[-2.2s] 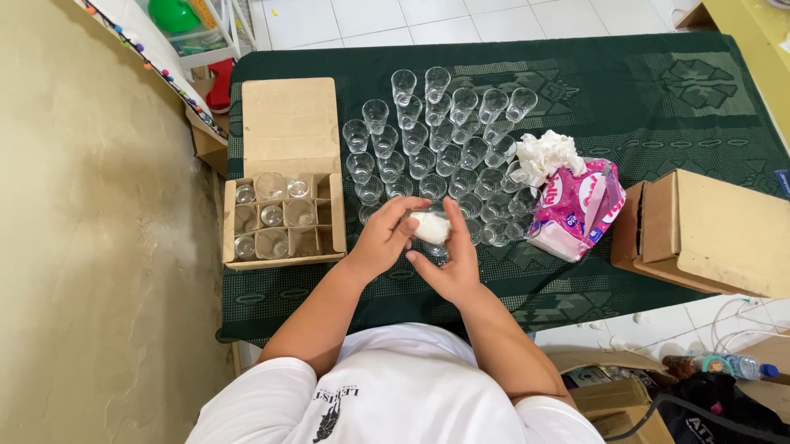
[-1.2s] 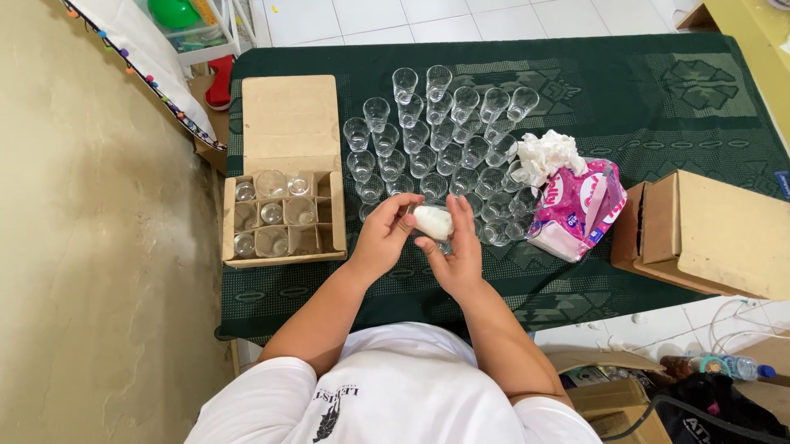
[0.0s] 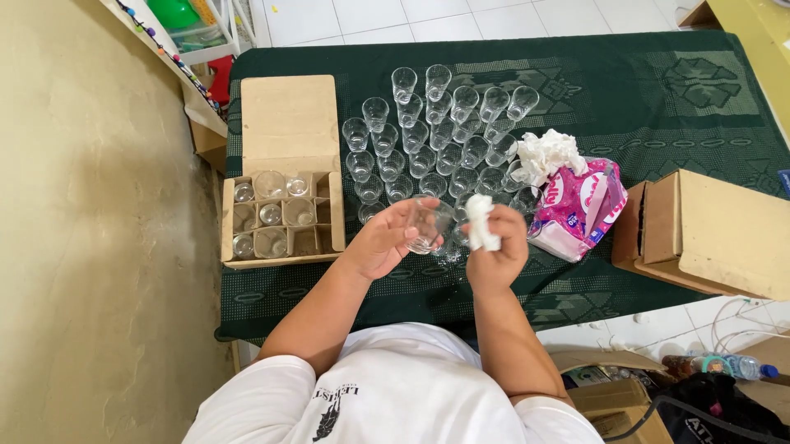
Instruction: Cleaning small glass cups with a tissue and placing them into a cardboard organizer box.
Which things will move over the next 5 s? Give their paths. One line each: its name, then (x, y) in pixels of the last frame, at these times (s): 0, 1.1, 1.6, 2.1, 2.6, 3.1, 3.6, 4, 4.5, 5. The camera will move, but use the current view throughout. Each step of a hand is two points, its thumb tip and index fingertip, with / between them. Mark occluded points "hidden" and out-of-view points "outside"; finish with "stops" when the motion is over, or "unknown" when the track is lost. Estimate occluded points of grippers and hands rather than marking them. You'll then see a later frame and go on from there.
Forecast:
crumpled white tissue: (480, 222) (456, 200) (454, 218) (457, 209) (442, 202) (441, 217) (466, 217) (427, 233) (441, 231) (419, 238)
small clear glass cup: (428, 226) (443, 214) (433, 212) (436, 220) (436, 214) (441, 223) (434, 215) (423, 226) (432, 231) (414, 236)
left hand: (420, 232)/(435, 203) (442, 232)/(422, 181) (442, 242)/(428, 194) (434, 238)/(432, 197) (436, 238)/(430, 188) (440, 244)/(438, 197) (438, 234)/(430, 192) (435, 246)/(435, 203) (442, 249)/(444, 216) (419, 237)/(413, 208)
right hand: (463, 224)/(480, 230) (471, 213)/(465, 183) (450, 234)/(465, 204) (466, 220)/(456, 191) (460, 213)/(446, 197) (451, 213)/(449, 207) (466, 220)/(478, 215) (436, 254)/(429, 243) (426, 272)/(422, 233) (405, 257)/(406, 238)

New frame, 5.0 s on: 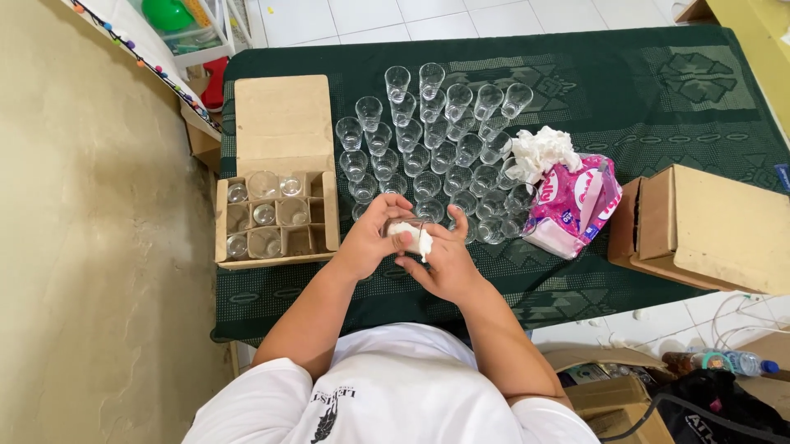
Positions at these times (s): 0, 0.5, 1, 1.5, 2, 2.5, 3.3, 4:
crumpled white tissue: (412, 237) (437, 228) (455, 234) (472, 236) (493, 215) (436, 250) (419, 231) (427, 213)
small clear glass cup: (407, 234) (428, 227) (441, 237) (455, 246) (424, 228) (409, 231) (401, 240) (398, 243)
left hand: (411, 236)/(406, 207) (427, 276)/(427, 211) (439, 259)/(433, 226) (439, 239)/(448, 246) (405, 215)/(441, 233) (408, 252)/(398, 218) (397, 257)/(389, 229) (303, 207)/(289, 196)
right hand: (398, 256)/(399, 237) (422, 248)/(425, 232) (442, 252)/(446, 253) (514, 229)/(470, 250) (522, 184)/(500, 217) (428, 231)/(411, 211) (415, 234)/(409, 219) (437, 233)/(439, 197)

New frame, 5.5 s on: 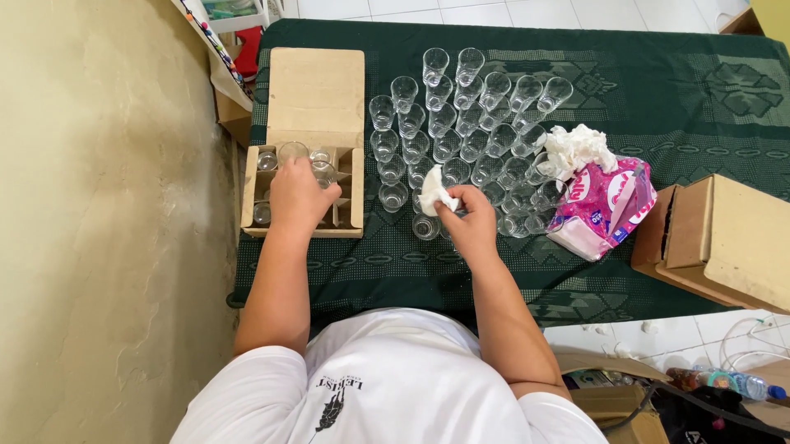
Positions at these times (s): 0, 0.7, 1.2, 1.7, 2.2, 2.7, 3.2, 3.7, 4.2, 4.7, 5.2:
crumpled white tissue: (434, 192) (412, 162) (441, 168) (475, 164) (486, 184) (473, 186) (454, 171) (472, 194) (471, 190) (438, 211) (444, 224)
small clear glass cup: (322, 176) (390, 173) (426, 177) (465, 179) (467, 195) (456, 190) (462, 202) (462, 213) (440, 202) (439, 211) (442, 218)
left hand: (334, 189)/(310, 166) (403, 191)/(380, 141) (429, 164)/(431, 156) (440, 182)/(451, 156) (463, 219)/(462, 168) (467, 222)/(454, 168) (459, 233)/(458, 174) (459, 228)/(457, 186) (456, 218)/(449, 177) (443, 212)/(449, 194) (452, 211)/(454, 201)
right hand: (438, 206)/(445, 199) (412, 187)/(423, 177) (426, 205)/(430, 169) (489, 181)/(491, 152) (498, 209)/(499, 168) (479, 214)/(482, 180) (484, 214)/(470, 196) (473, 201)/(477, 203) (467, 211)/(483, 209) (435, 231)/(451, 227) (430, 235)/(453, 214)

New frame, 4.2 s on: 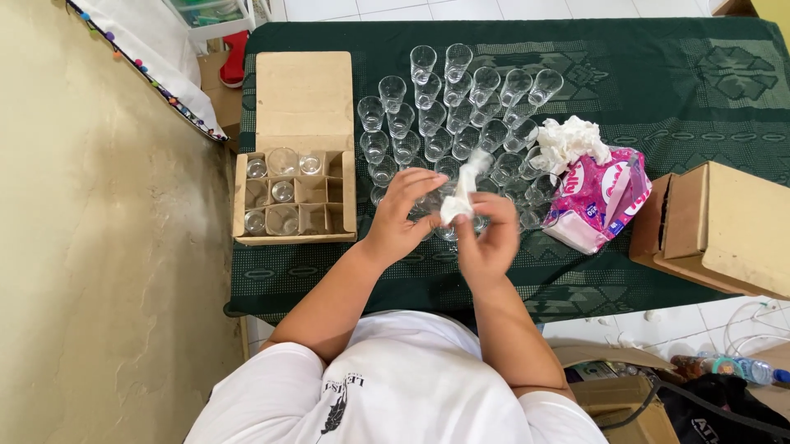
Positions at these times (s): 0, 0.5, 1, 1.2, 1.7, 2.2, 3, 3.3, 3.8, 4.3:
crumpled white tissue: (463, 190) (431, 211) (438, 224) (431, 221) (445, 220) (434, 227) (432, 223) (429, 234) (431, 226) (451, 219)
small clear glass cup: (431, 205) (431, 212) (434, 219) (429, 219) (441, 219) (434, 226) (432, 222) (434, 228) (432, 225) (450, 217)
left hand: (449, 219)/(440, 178) (436, 213)/(442, 194) (444, 212)/(447, 201) (434, 191)/(438, 199) (446, 220)/(447, 206) (430, 193)/(440, 206) (420, 196)/(434, 201) (425, 195)/(437, 206) (428, 194)/(439, 194) (448, 228)/(449, 202)
right hand: (460, 211)/(476, 208) (429, 232)/(445, 227) (424, 236)/(446, 214) (419, 245)/(417, 235) (447, 227)/(446, 187) (421, 256)/(440, 222) (441, 227)/(444, 243) (425, 243)/(444, 247) (420, 239)/(445, 240) (460, 219)/(483, 232)

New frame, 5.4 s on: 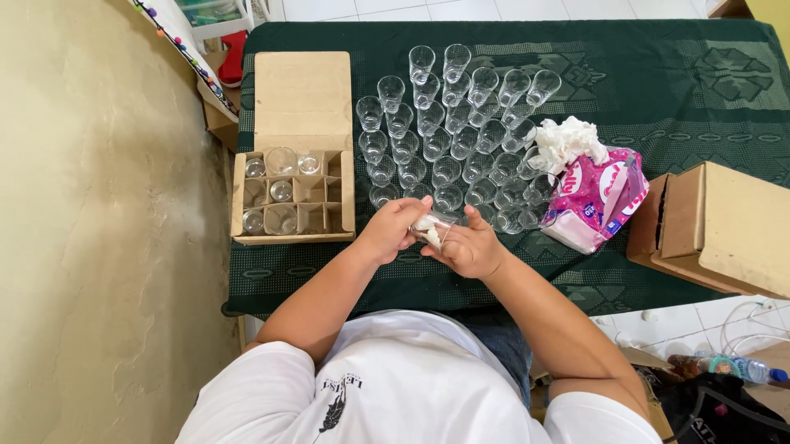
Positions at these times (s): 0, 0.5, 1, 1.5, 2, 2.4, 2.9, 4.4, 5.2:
crumpled white tissue: (428, 229) (424, 236) (456, 210) (451, 215) (438, 230) (431, 229) (451, 217) (449, 221) (469, 230)
small clear glass cup: (433, 231) (426, 237) (450, 209) (447, 212) (438, 225) (431, 224) (446, 216) (447, 216) (414, 215)
left hand: (428, 198)/(433, 215) (405, 183)/(425, 240) (450, 225)/(456, 197) (449, 225)/(443, 189) (431, 208)/(434, 198) (422, 201)/(424, 193) (450, 234)/(446, 201) (439, 229)/(432, 189) (393, 185)/(418, 196)
right hand: (424, 248)/(445, 251) (435, 252)/(435, 252) (458, 208)/(475, 210) (447, 226)/(478, 226) (427, 252)/(459, 250) (419, 247)/(446, 251) (455, 220)/(479, 225) (446, 236)/(475, 238) (466, 235)/(472, 240)

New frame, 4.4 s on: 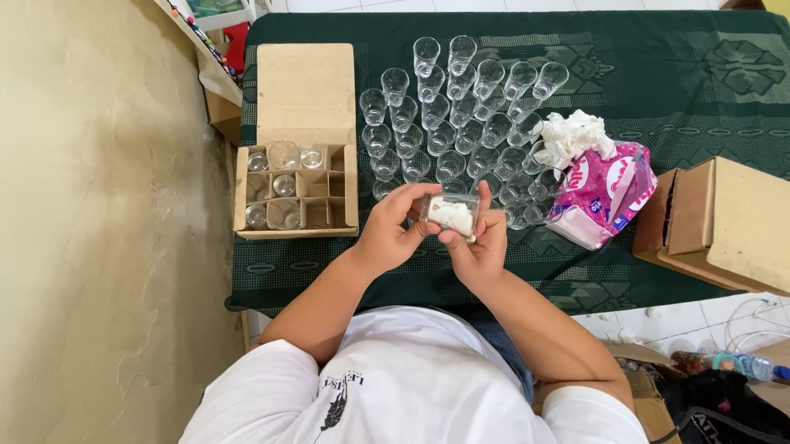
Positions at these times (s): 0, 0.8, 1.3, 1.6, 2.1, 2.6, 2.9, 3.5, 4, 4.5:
crumpled white tissue: (452, 217) (472, 227) (502, 204) (492, 203) (473, 216) (457, 217) (456, 210) (446, 224) (426, 233) (409, 240)
small clear glass cup: (451, 212) (416, 211) (416, 221) (429, 214) (445, 213) (447, 238) (445, 240) (432, 230) (426, 232) (409, 227)
left hand: (442, 225)/(435, 185) (395, 181)/(421, 192) (397, 188)/(426, 191) (400, 192)/(427, 187) (449, 240)/(441, 190) (461, 271)/(457, 213) (459, 269)/(455, 218) (451, 255)/(442, 206) (434, 235)/(441, 212) (414, 234)/(416, 204)
right hand: (449, 233)/(479, 234) (470, 232)/(476, 237) (533, 200)/(517, 191) (514, 209)/(517, 183) (474, 227)/(484, 205) (470, 219)/(463, 210) (458, 217)/(466, 201) (446, 239)/(437, 238) (436, 250)/(420, 241) (411, 245)/(403, 240)

